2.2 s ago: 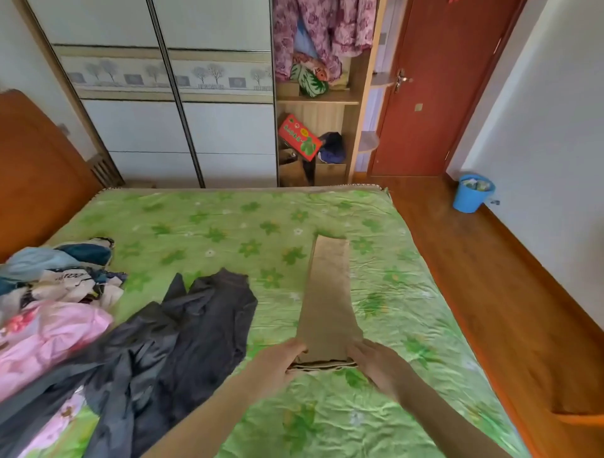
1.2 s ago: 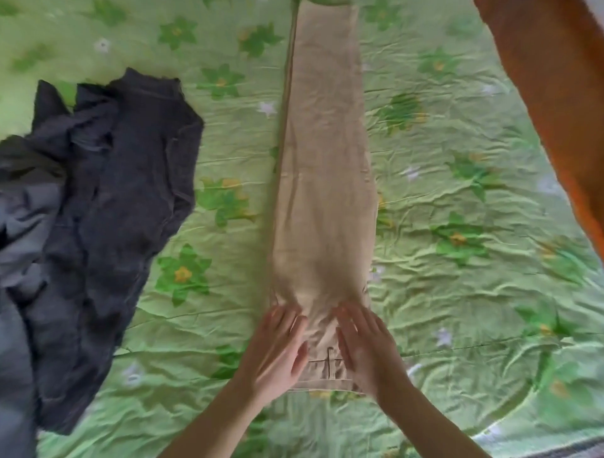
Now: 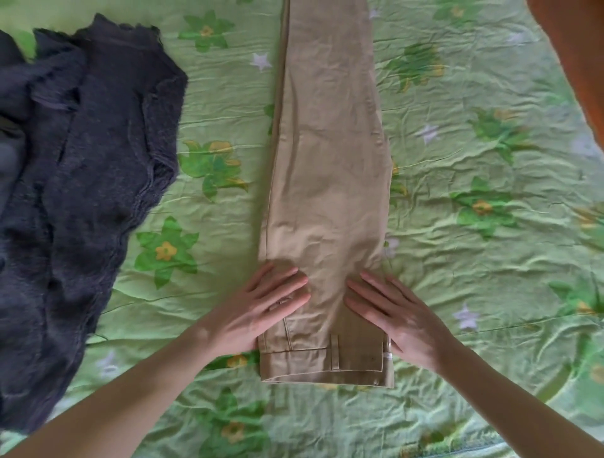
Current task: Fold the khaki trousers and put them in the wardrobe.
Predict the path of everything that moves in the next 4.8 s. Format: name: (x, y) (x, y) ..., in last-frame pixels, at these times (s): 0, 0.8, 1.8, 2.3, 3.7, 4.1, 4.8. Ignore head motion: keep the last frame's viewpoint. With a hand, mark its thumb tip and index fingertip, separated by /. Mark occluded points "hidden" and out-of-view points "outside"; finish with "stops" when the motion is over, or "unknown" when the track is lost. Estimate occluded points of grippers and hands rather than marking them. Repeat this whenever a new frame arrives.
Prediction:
khaki trousers: (328, 203) (339, 205) (338, 187) (337, 190) (338, 198) (335, 193) (336, 192)
left hand: (260, 319)/(304, 284) (285, 289)/(288, 296) (313, 340)/(324, 282) (294, 332)/(321, 285) (290, 262)/(280, 260) (318, 283)/(297, 245) (303, 338)/(309, 260)
right hand: (382, 322)/(350, 292) (384, 286)/(389, 300) (354, 298)/(376, 250) (368, 338)/(371, 275) (391, 265)/(415, 241) (364, 282)/(380, 247) (357, 327)/(361, 265)

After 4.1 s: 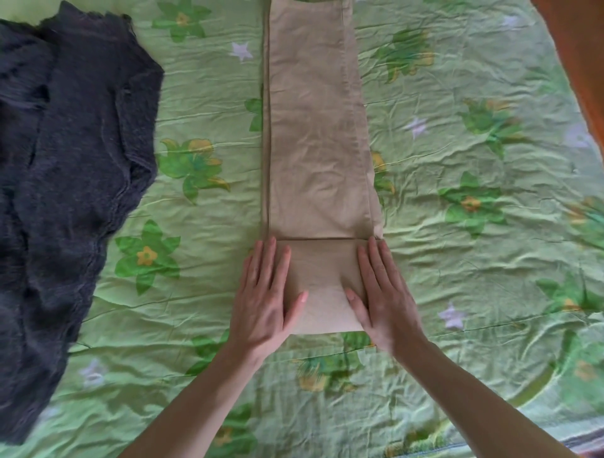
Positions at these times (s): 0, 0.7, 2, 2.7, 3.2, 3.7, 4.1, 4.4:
khaki trousers: (319, 194) (320, 192) (322, 226) (320, 213) (320, 216) (321, 240) (321, 261) (317, 250)
left hand: (302, 287)/(281, 248) (290, 341)/(293, 262) (275, 268)/(269, 275) (304, 282)/(292, 243) (297, 337)/(298, 263) (309, 336)/(314, 289) (292, 293)/(281, 282) (279, 265)/(255, 230)
right hand: (349, 284)/(366, 247) (344, 330)/(347, 268) (385, 244)/(386, 236) (355, 264)/(370, 228) (339, 318)/(353, 254) (375, 344)/(359, 286) (368, 288)/(377, 244) (360, 274)/(366, 238)

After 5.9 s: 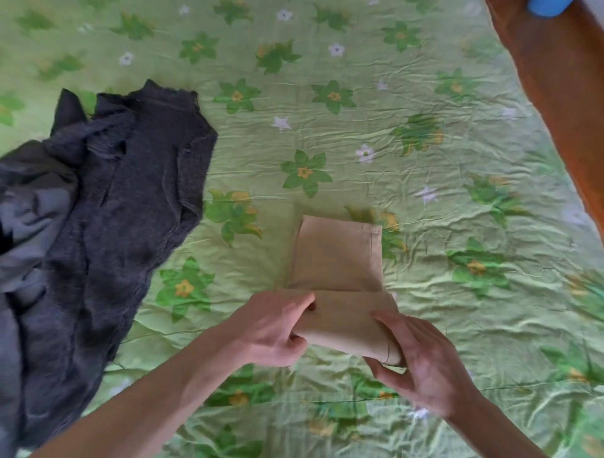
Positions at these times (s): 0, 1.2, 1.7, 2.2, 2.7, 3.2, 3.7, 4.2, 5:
khaki trousers: (342, 297) (336, 263) (337, 261) (336, 279) (372, 316) hidden hidden hidden hidden
left hand: (296, 334)/(310, 313) (326, 258)/(309, 227) (315, 253)/(273, 237) (311, 261)/(297, 266) (329, 299)/(302, 282) unknown
right hand: (367, 356)/(378, 312) (352, 261)/(368, 231) (357, 257)/(397, 233) (363, 272)/(369, 269) (464, 274)/(447, 272) unknown

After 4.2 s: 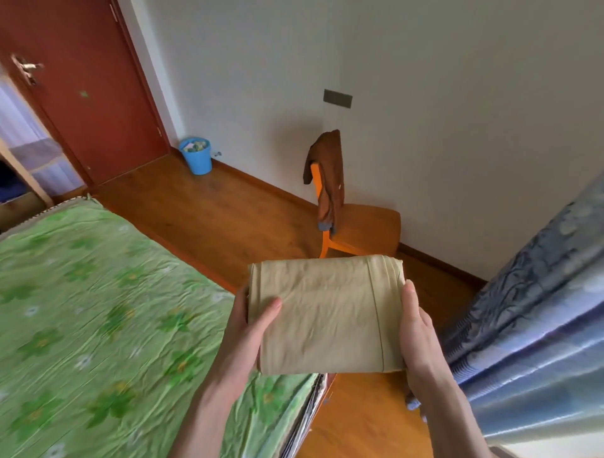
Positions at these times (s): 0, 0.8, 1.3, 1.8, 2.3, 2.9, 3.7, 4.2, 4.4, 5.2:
khaki trousers: (327, 315) (348, 180) (313, 136) (268, 109) (206, 99) (139, 82) (73, 64) (9, 68) outside outside
left hand: (278, 299)/(270, 277) (326, 166)/(306, 163) (288, 126)/(274, 131) (249, 99)/(235, 108) (182, 94)/(175, 94) (111, 71)/(103, 77) (45, 59)/(39, 61) outside outside outside
right hand: (410, 280)/(379, 295) (386, 149)/(377, 173) (333, 117)/(329, 126) (278, 91)/(273, 100) (213, 83)/(212, 92) (148, 73)/(150, 75) (79, 55)/(80, 58) (10, 55)/(10, 59) outside outside

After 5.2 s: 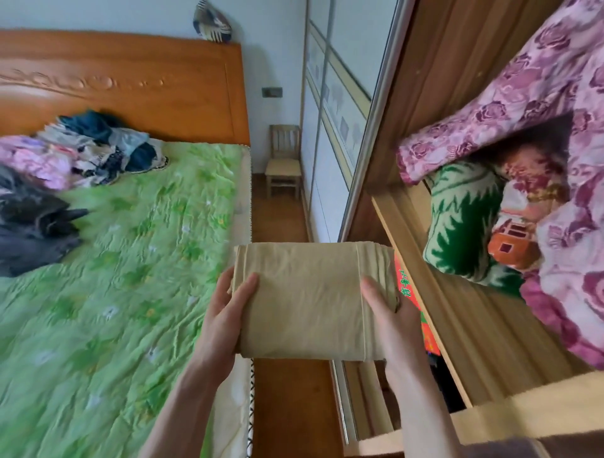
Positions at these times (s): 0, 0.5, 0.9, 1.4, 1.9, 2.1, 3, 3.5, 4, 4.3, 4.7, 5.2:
khaki trousers: (314, 300) (298, 210) (271, 140) (271, 118) (285, 81) (290, 72) (292, 59) (292, 58) (292, 58) (294, 61) (306, 66) (318, 62)
white sliding wardrobe door with tree-pattern band: (349, 104) (349, 104) (349, 104) (349, 104) (349, 104) (349, 104) (349, 104) (381, 35) (382, 35) (388, 30) (389, 10) (396, 2)
left hand: (255, 274)/(253, 259) (251, 198)/(249, 192) (238, 128)/(231, 126) (246, 109)/(239, 106) (266, 71)/(259, 67) (272, 63)/(269, 61) (283, 54)/(285, 50) (283, 48)/(285, 47) (284, 47)/(286, 44) (288, 52)/(288, 48) (299, 54)/(302, 54) (313, 50)/(315, 51)
right hand: (363, 279)/(363, 277) (331, 186)/(328, 194) (299, 122)/(297, 130) (293, 103)/(293, 109) (306, 70)/(304, 75) (309, 63)/(308, 67) (311, 47)/(313, 55) (333, 36)/(340, 18) (339, 40)/(343, 20) (344, 45)/(348, 23) (347, 39)/(353, 18) (359, 46)/(367, 22)

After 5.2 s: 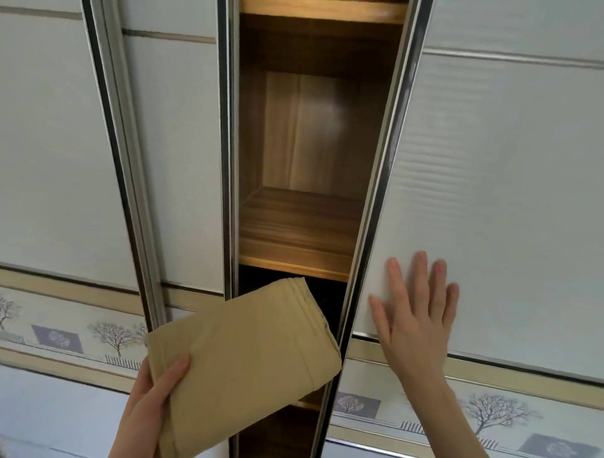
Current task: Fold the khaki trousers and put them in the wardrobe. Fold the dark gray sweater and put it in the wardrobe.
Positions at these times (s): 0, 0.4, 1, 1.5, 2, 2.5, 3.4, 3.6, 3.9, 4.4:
khaki trousers: (243, 364) (288, 351) (331, 334) (372, 318) (380, 295) (365, 236) (380, 246) (380, 248) (378, 243) (369, 245)
white sliding wardrobe door with tree-pattern band: (491, 231) (548, 255) outside outside (556, 268) stops
left hand: (194, 351)/(183, 343) (239, 329)/(227, 312) (285, 309)/(277, 291) (326, 290)/(322, 274) (335, 265)/(334, 250) (328, 212)/(324, 202) (373, 235)/(363, 222) (376, 239)/(365, 226) (370, 246)/(370, 233) (447, 370)/(464, 348)
right hand: (378, 293)/(401, 260) (385, 286)/(430, 253) (464, 298)/(513, 266) (522, 307)/(582, 281) (523, 306)/(533, 283) (434, 222)/(425, 221) (398, 240)/(415, 229) (400, 240)/(416, 228) (411, 237)/(430, 232) outside

